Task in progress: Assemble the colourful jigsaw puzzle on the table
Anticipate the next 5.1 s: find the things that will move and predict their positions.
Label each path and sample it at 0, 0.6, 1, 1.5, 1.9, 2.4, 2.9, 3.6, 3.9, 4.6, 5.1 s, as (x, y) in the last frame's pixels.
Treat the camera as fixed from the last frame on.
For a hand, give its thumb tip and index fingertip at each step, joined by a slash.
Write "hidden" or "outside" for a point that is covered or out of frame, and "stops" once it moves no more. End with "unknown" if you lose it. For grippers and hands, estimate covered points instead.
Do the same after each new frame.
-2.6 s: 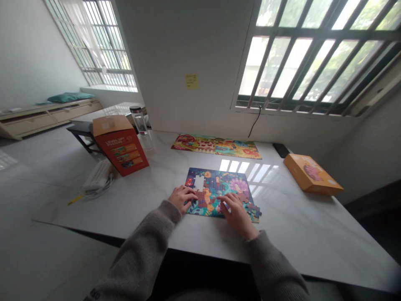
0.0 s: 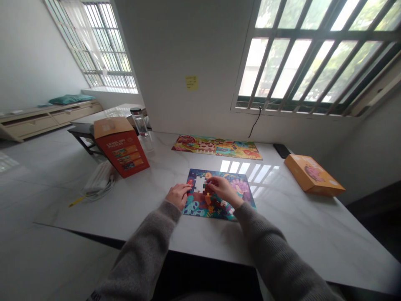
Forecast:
dark blue puzzle piece: hidden hidden hidden hidden hidden hidden (225, 208) (221, 207) (219, 206) (203, 186) (201, 186)
reddish-brown puzzle piece: (206, 185) (198, 186) (199, 188) (200, 188) (200, 188) (200, 188) (200, 188) (200, 188) (200, 188) hidden hidden
left hand: (186, 194)/(192, 191) (187, 195)/(194, 190) (188, 198)/(196, 191) (193, 200)/(199, 193) (197, 202)/(201, 193) (198, 201)/(204, 193) (199, 191)/(201, 191) (195, 187)/(198, 187) (194, 187)/(198, 187) (203, 196)/(201, 184) (198, 194)/(199, 185)
right hand: (207, 185)/(206, 184) (201, 184)/(197, 182) (202, 193)/(201, 185) (206, 190)/(204, 187) (208, 192)/(204, 192) (216, 188)/(211, 181) (221, 213)/(224, 207) (221, 214)/(216, 202) (220, 206)/(224, 207) (207, 182)/(210, 185) (206, 190)/(203, 186)

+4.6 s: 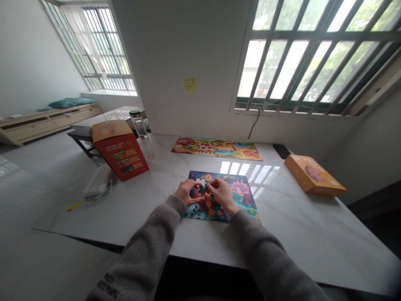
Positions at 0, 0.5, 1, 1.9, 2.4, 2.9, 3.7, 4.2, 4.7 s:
dark blue puzzle piece: (204, 188) (201, 189) (198, 181) (200, 180) hidden hidden hidden hidden hidden
blue animal jigsaw puzzle: (219, 196) (219, 196) (219, 196) (219, 196) (219, 196) (219, 197) (216, 187) (216, 174) (215, 171)
left hand: (203, 199)/(201, 187) (199, 197)/(199, 187) (192, 187)/(195, 182) (197, 194)/(199, 185) (197, 194)/(199, 185) (194, 213)/(196, 197) (184, 203)/(186, 193) (188, 187)/(190, 179) (189, 183)/(191, 176)
right hand: (207, 184)/(210, 188) (206, 193)/(203, 189) (205, 187)/(201, 182) (205, 187)/(200, 184) (204, 192)/(200, 184) (237, 219)/(231, 207) (245, 209)/(241, 200) (239, 192)/(238, 185) (239, 188)/(237, 182)

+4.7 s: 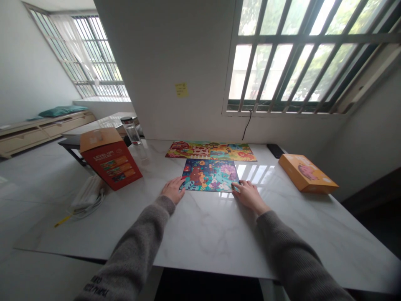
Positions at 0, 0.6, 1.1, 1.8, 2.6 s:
left hand: (184, 188)/(185, 181) (181, 188)/(185, 183) (199, 205)/(202, 205) (200, 204)/(203, 205) (201, 202)/(204, 204)
right hand: (234, 191)/(232, 185) (233, 194)/(232, 184) (221, 212)/(214, 206) (255, 190)/(257, 179) (303, 182)/(328, 179)

